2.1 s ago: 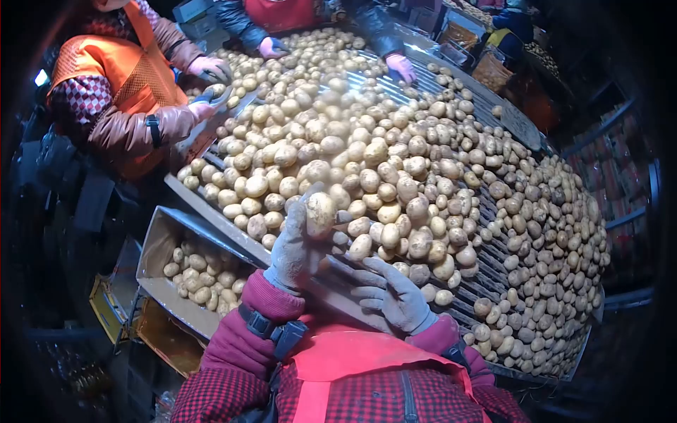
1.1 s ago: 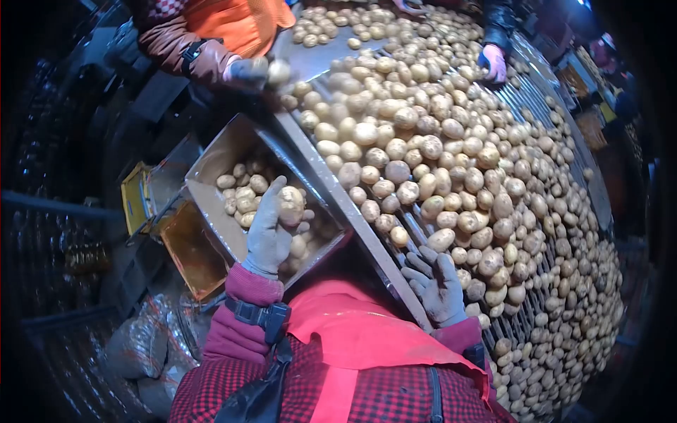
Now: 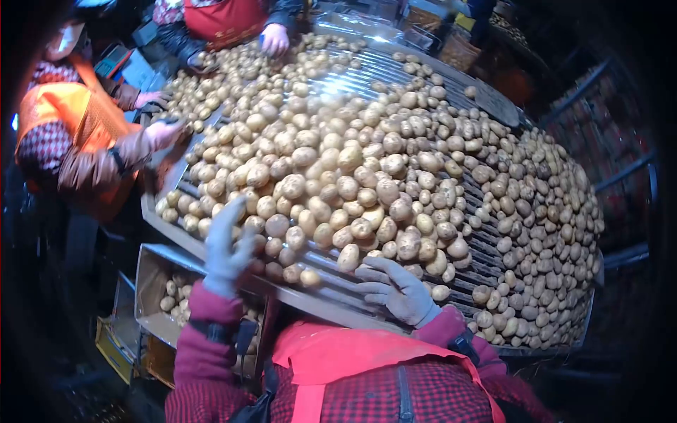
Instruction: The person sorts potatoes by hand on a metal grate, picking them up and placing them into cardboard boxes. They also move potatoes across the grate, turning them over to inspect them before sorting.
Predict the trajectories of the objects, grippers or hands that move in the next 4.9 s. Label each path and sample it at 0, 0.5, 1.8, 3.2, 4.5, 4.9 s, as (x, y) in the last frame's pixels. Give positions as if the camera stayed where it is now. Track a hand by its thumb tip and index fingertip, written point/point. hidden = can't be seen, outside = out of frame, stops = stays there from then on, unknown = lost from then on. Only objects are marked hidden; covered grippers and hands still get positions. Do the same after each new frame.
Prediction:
pale round potato: hidden hidden hidden hidden (244, 251) (203, 419)
left hand: (250, 229)/(239, 201) (354, 174)/(355, 143) (190, 325)/(190, 306) (276, 177)/(292, 152) (233, 249)/(242, 233) (193, 418)/(194, 413)
right hand: (382, 271)/(364, 261) (416, 241)/(394, 232) (412, 195)/(408, 180) (412, 197)/(407, 183) (413, 194)/(405, 182) (407, 190)/(400, 178)

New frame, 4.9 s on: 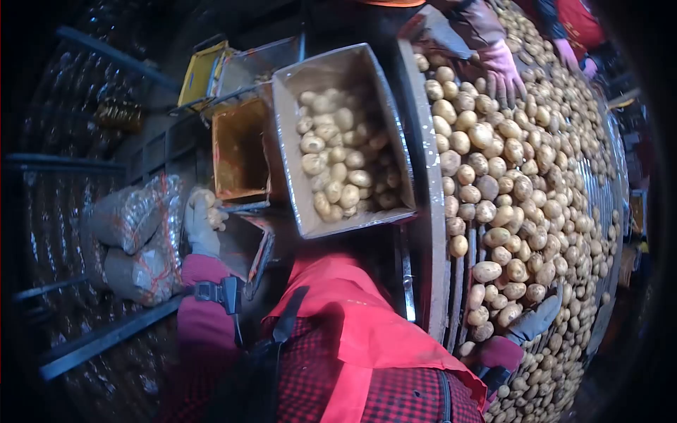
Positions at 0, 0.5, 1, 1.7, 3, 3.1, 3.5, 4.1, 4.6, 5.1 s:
pale round potato: (207, 204) (193, 184) hidden hidden hidden hidden hidden hidden hidden hidden
pair of pale potatoes: hidden hidden hidden hidden hidden hidden hidden hidden (480, 152) (324, 104)
left hand: (202, 194)/(207, 190) (193, 182)/(186, 176) (262, 116)/(244, 97) (526, 217)/(548, 203) (545, 253)/(567, 259) (559, 231)/(581, 236) (579, 183)/(592, 185) (558, 162)/(563, 161) (495, 129)/(493, 127) (332, 114)/(324, 100)
right hand: (556, 295)/(558, 282) (553, 290)/(557, 281) (549, 297)/(556, 286) (525, 325)/(536, 316) (527, 318)/(537, 309) (526, 318)/(536, 309) (529, 317)/(537, 308) (527, 319)/(536, 309) (522, 318)/(531, 308) (524, 315)/(533, 305)

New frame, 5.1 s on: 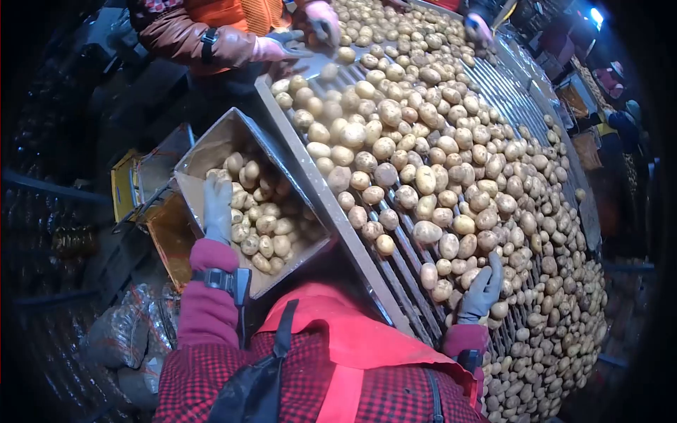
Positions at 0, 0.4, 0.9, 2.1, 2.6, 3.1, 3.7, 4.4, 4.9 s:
left hand: (228, 186)/(220, 175) (300, 240)/(295, 227) (289, 274)/(290, 263) (461, 273)/(479, 281) (447, 243)/(473, 243) (451, 127)/(472, 117) (436, 92)/(452, 76) (438, 95)/(455, 79) (433, 92)/(452, 76)
right hand: (488, 268)/(494, 254) (487, 271)/(493, 258) (490, 269)/(494, 255) (504, 260)/(527, 258) (504, 183)/(523, 179) (483, 101)/(502, 103) (575, 234)/(581, 239) (531, 128)/(540, 133) (541, 175)/(549, 169)

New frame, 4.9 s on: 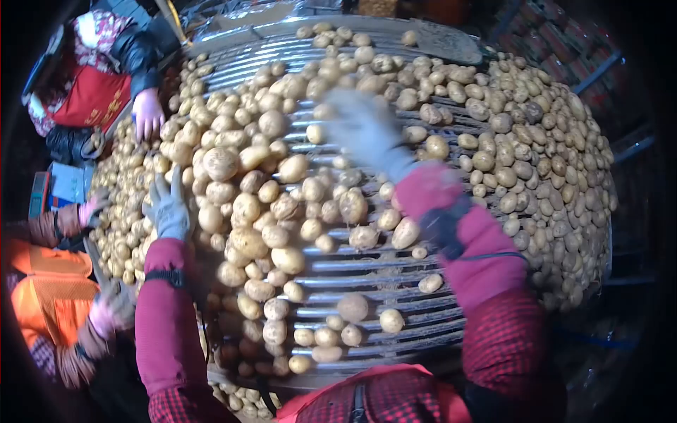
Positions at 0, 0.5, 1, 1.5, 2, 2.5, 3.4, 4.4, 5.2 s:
small brown potato: hidden hidden hidden hidden (239, 400) outside hidden hidden hidden
left hand: (187, 197)/(176, 166) (195, 201)/(180, 177) (282, 242)/(278, 222) (215, 328)/(202, 311) (234, 399)/(224, 386) outside outside (320, 364)/(331, 345) (310, 251)/(310, 215)
right hand: (329, 129)/(329, 106) (405, 200)/(411, 171) (391, 282)/(392, 253) (341, 221)/(334, 191) (338, 243)/(334, 217) (349, 289)/(331, 273) (358, 293)/(343, 278) (350, 337)/(347, 316) (372, 218)/(374, 181)

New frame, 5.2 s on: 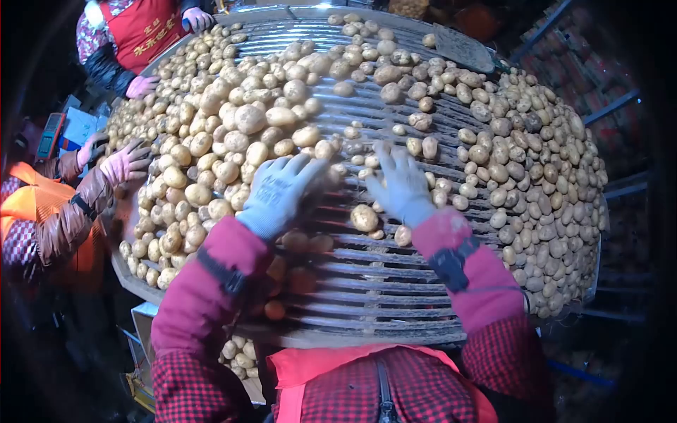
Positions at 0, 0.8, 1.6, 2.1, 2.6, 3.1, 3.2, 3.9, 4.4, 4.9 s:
handful of small potatoes: hidden hidden hidden (401, 188) (394, 249) (398, 240) (400, 244) (402, 244) (390, 242) (398, 252)
left hand: (315, 194)/(321, 161) (310, 220)/(316, 201) (303, 182)/(312, 162) (335, 169)/(341, 155) (350, 174)/(352, 164) (386, 176)/(393, 143) (344, 147)/(346, 128) (252, 106)/(246, 97) (329, 148)/(337, 136) (307, 158)/(305, 142)
right hand: (372, 180)/(378, 150) (330, 152)/(332, 145) (360, 174)/(361, 165) (405, 170)/(388, 169) (420, 226)/(388, 224) (422, 222)/(394, 222) (422, 223)/(397, 225) (425, 228)/(397, 229) (419, 223)/(385, 222) (416, 226)/(388, 227)

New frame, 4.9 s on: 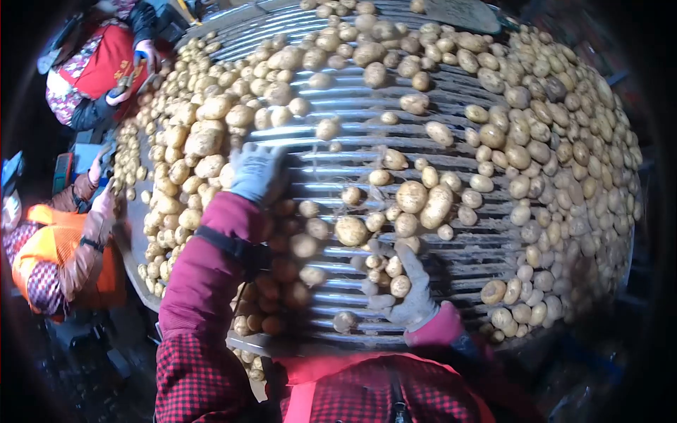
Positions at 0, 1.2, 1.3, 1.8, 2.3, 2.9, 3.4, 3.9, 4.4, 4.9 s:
handful of small potatoes: (385, 274) (418, 294) (409, 308) (412, 299) (414, 298) (410, 303) (413, 303) (412, 303) (423, 297) (444, 282)
large speckled yellow potato: (351, 231) (351, 231) (351, 231) (351, 231) (351, 231) (328, 217) (290, 178) stops
left hand: (286, 169)/(282, 151) (396, 215)/(416, 193) (412, 292)/(449, 275) (268, 153)/(272, 137) (264, 154)/(262, 138) (345, 205)/(352, 193) (391, 202)/(391, 186) (320, 211)/(308, 207) (382, 237)/(388, 223) (380, 241)/(386, 228)
right hand: (408, 241)/(373, 245) (453, 264)/(410, 258) (434, 275)/(405, 275) (447, 266)/(403, 275) (449, 268)/(404, 266) (444, 271)/(399, 268) (448, 271)/(400, 269) (446, 271)/(397, 269) (457, 265)/(415, 258) (479, 260)/(447, 244)

